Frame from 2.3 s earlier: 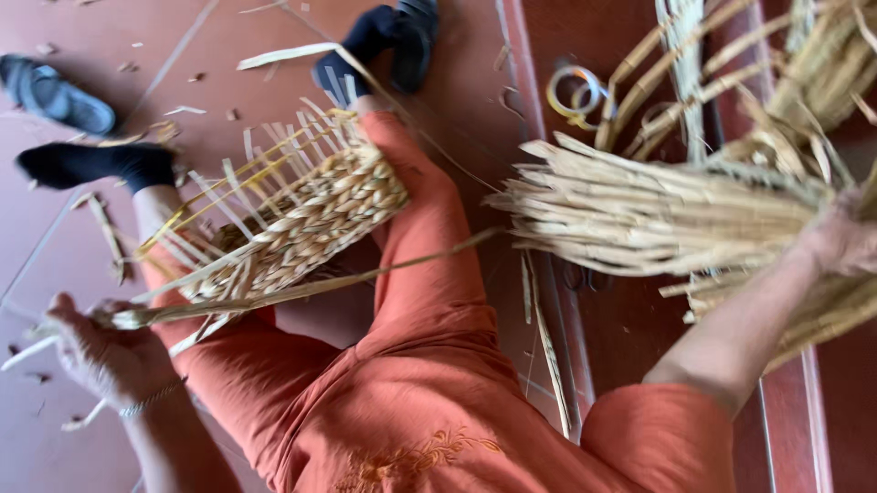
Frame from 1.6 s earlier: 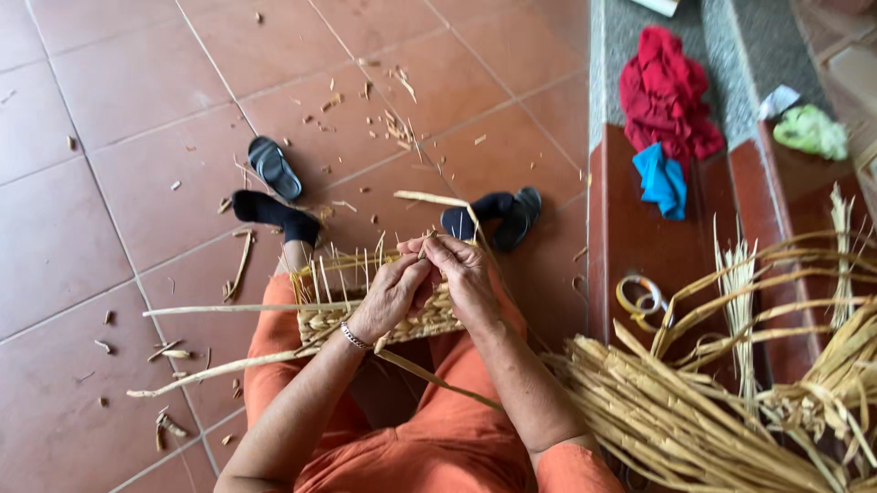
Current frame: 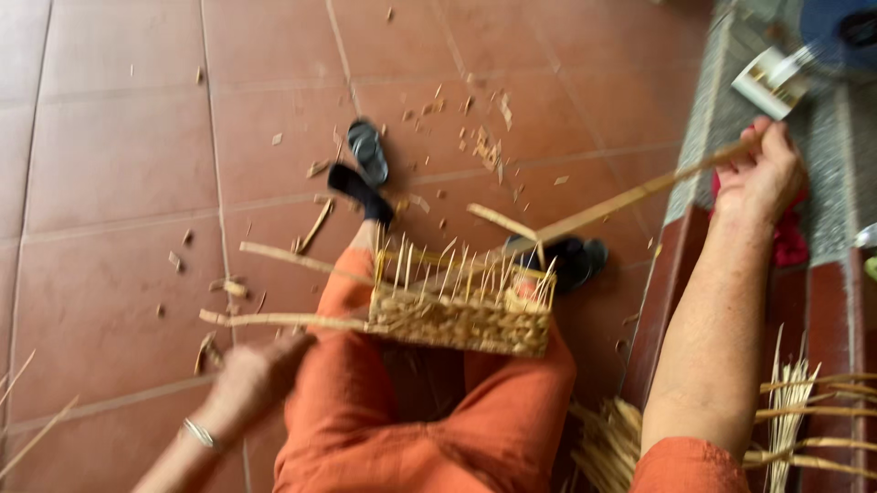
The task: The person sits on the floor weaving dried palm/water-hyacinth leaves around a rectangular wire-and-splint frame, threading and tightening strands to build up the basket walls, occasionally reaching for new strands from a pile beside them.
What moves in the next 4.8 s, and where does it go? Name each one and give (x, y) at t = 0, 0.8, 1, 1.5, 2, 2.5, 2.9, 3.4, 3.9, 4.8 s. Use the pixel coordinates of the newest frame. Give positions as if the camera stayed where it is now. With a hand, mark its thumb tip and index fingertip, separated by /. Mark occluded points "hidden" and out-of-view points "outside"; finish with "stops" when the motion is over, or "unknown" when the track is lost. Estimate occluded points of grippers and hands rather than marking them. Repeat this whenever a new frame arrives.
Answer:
long dried hyacinth strand: (617, 203) (295, 303) (290, 294) (310, 285) (313, 278) (310, 275) (308, 266) (284, 289) (276, 292) (254, 300)
left hand: (285, 351)/(295, 338) (396, 297)/(392, 294) (392, 295)/(387, 292) (420, 314)/(416, 303) (401, 328)/(397, 314) (378, 305)/(378, 295) (401, 309)/(401, 301) (392, 307)/(403, 302) (379, 304)/(379, 287) (353, 318)/(351, 317)
right hand: (779, 122)/(763, 125) (434, 302)/(437, 290) (424, 311)/(429, 299) (428, 318)/(431, 313) (426, 302)/(436, 288) (418, 314)/(412, 299) (421, 304)/(422, 299) (418, 298)/(415, 292) (411, 304)/(410, 301) (405, 301)/(398, 292)

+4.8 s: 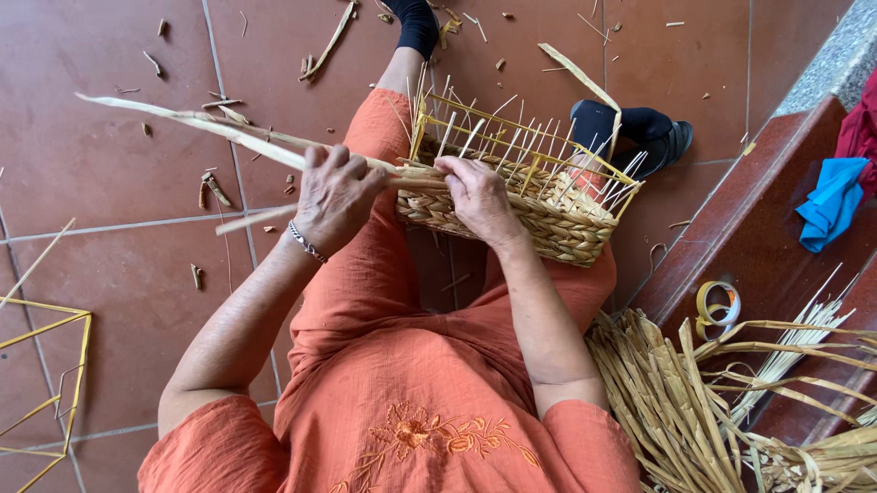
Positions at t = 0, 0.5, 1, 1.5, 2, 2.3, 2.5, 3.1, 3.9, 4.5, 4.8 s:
long dried hyacinth strand: (260, 145) (370, 43) (393, 78) (310, 112) (281, 124) (286, 120) (291, 119) (303, 177) (292, 189) stops
left hand: (379, 184)/(377, 182) (429, 168)/(430, 155) (418, 177)/(426, 180) (400, 171)/(395, 154) (393, 190)/(386, 173) (372, 185)/(376, 179) (374, 158)/(376, 153) (410, 167)/(402, 172) (409, 130)/(419, 122) (400, 130)/(398, 128) (374, 127)/(378, 111)
right hand: (445, 176)/(438, 163) (450, 177)/(448, 165) (440, 165)/(441, 159) (436, 157)/(439, 160) (434, 153)/(432, 135) (422, 165)/(412, 148) (410, 175)/(409, 160) (427, 154)/(439, 140) (435, 158)/(444, 125) (452, 161)/(445, 152) (553, 185)/(555, 174)

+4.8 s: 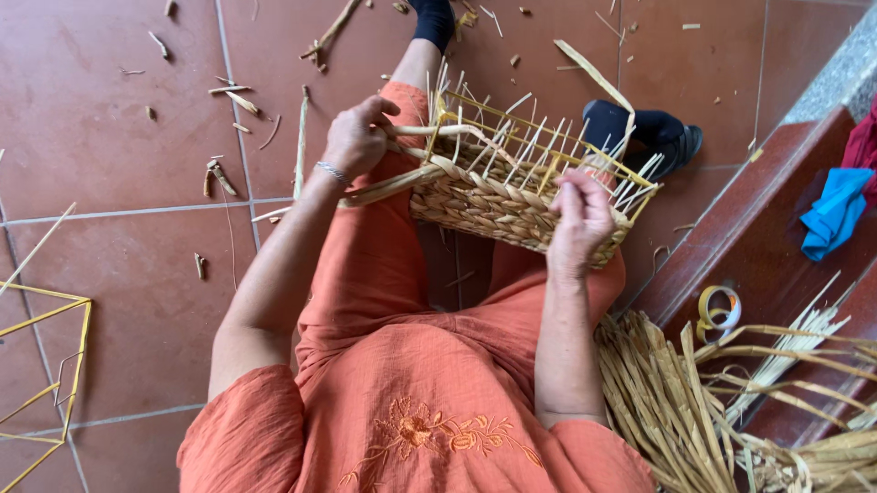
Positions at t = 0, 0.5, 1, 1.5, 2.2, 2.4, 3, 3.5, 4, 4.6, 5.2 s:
woven basket with yellow wire frame: (526, 182) (526, 185) (534, 188) (532, 186) (491, 157) (492, 137) (475, 190) (492, 192) (486, 191) stops
left hand: (387, 121)/(392, 104) (317, 101)/(324, 125) (349, 161)/(344, 167) (401, 139)/(396, 139) (393, 148)/(376, 116) (413, 150)/(389, 98) (407, 220)/(394, 179) (467, 231)/(479, 206) (481, 251)/(467, 236) (546, 195)/(544, 183) (494, 235)/(515, 201)
right hand: (566, 187)/(569, 176) (563, 202)/(563, 193) (437, 156)/(432, 152) (433, 154)/(441, 148) (527, 118)/(549, 111) (594, 159)/(617, 146) (555, 201)/(557, 187) (567, 209)/(573, 201) (559, 203)/(568, 197) (561, 204)/(560, 198) (547, 205)/(547, 196)

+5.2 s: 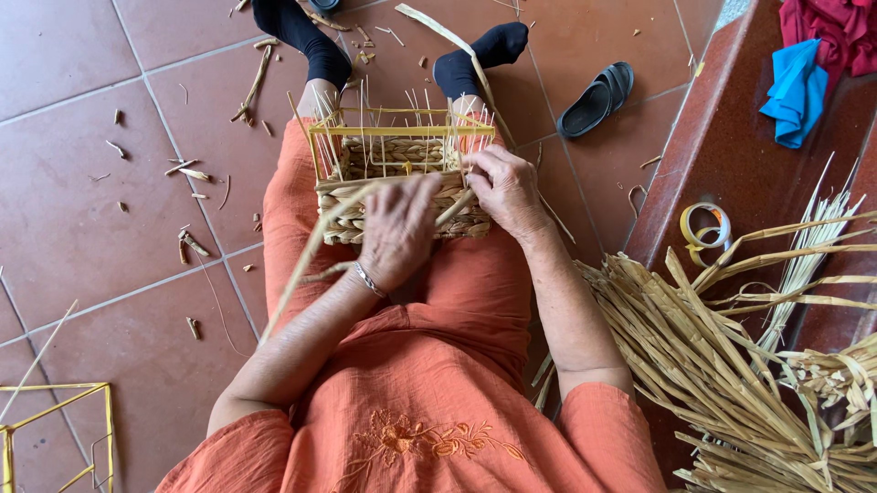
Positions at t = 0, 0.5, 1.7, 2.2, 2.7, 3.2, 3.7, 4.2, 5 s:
left hand: (433, 218)/(435, 178) (392, 214)/(401, 195) (418, 196)/(426, 178) (442, 173)/(434, 180) (389, 193)/(386, 172) (371, 191)/(363, 185) (378, 220)/(383, 202) (412, 183)/(420, 158) (407, 203)/(411, 182)
right hand: (470, 173)/(465, 164) (470, 163)/(475, 166) (463, 175)/(462, 164) (467, 171)/(467, 162) (451, 186)/(450, 178) (445, 169)/(459, 155) (446, 189)/(439, 175) (451, 183)/(447, 171) (432, 184)/(432, 176)

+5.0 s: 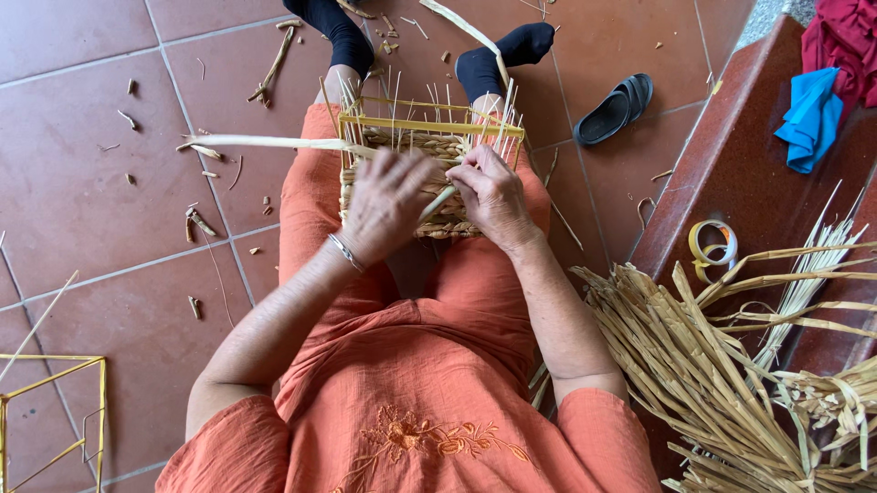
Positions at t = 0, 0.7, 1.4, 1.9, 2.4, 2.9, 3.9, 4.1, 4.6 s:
woven basket with yellow wire frame: (429, 173) (428, 172) (429, 173) (428, 178) (422, 188) (425, 191) (435, 180) (431, 174) (424, 172)
left hand: (425, 197)/(432, 177) (410, 225)/(398, 194) (433, 207)/(450, 186) (394, 128)/(407, 118) (432, 202)/(453, 213) (404, 183)/(391, 167) (381, 200)/(381, 192) (377, 208)/(378, 197) (380, 255)/(387, 222)
right hand: (452, 180)/(453, 173) (446, 168)/(439, 158) (447, 210)/(456, 201) (425, 217)/(445, 210) (427, 220)/(442, 220) (442, 214)/(450, 203) (429, 196)/(420, 168) (460, 183)/(454, 165) (424, 205)/(421, 196)

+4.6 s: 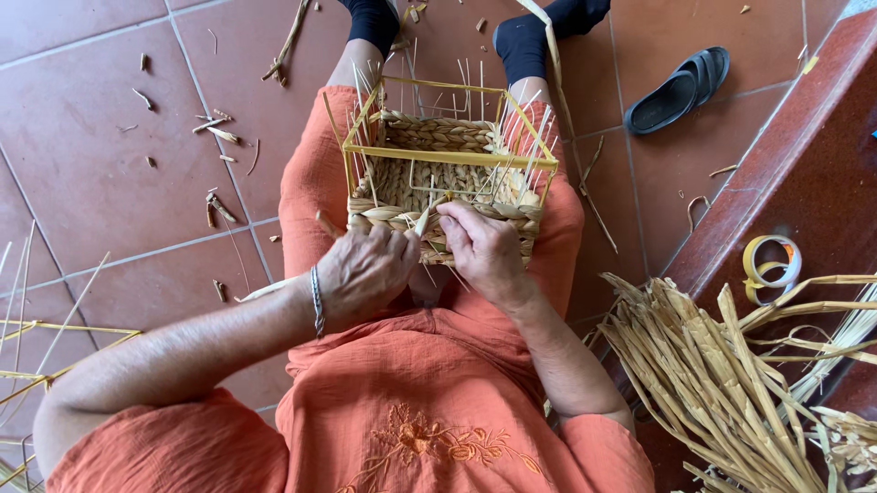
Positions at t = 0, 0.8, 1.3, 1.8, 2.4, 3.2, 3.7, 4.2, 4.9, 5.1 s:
woven basket with yellow wire frame: (447, 175) (455, 176) (453, 176) (445, 176) (430, 196) (441, 184) stops
tied bundle of dried hyacinth strands: (719, 394) (719, 394) (719, 394) (719, 394) (719, 394) (719, 394) (719, 394) (756, 455) (722, 433) (713, 428)
bent dried hyacinth strand: (545, 21) (545, 21) (545, 21) (545, 21) (549, 13) (453, 109) (560, 333) (566, 349) stops
left hand: (395, 269)/(404, 235) (396, 160)/(372, 166) (441, 277)/(438, 269) (364, 223)/(358, 222) (341, 226)/(329, 237) (478, 170)/(475, 175) (542, 310)/(563, 295) (522, 309)/(533, 298) (599, 297)/(606, 303) (587, 309)/(596, 314)
right hand: (444, 220)/(441, 209) (436, 244)/(423, 226) (500, 221)/(502, 209) (468, 200)/(454, 181) (538, 65)/(539, 58) (548, 277)/(554, 264) (555, 349)/(561, 346) (653, 324)/(661, 324) (763, 448)/(746, 475) (781, 443)/(738, 477)

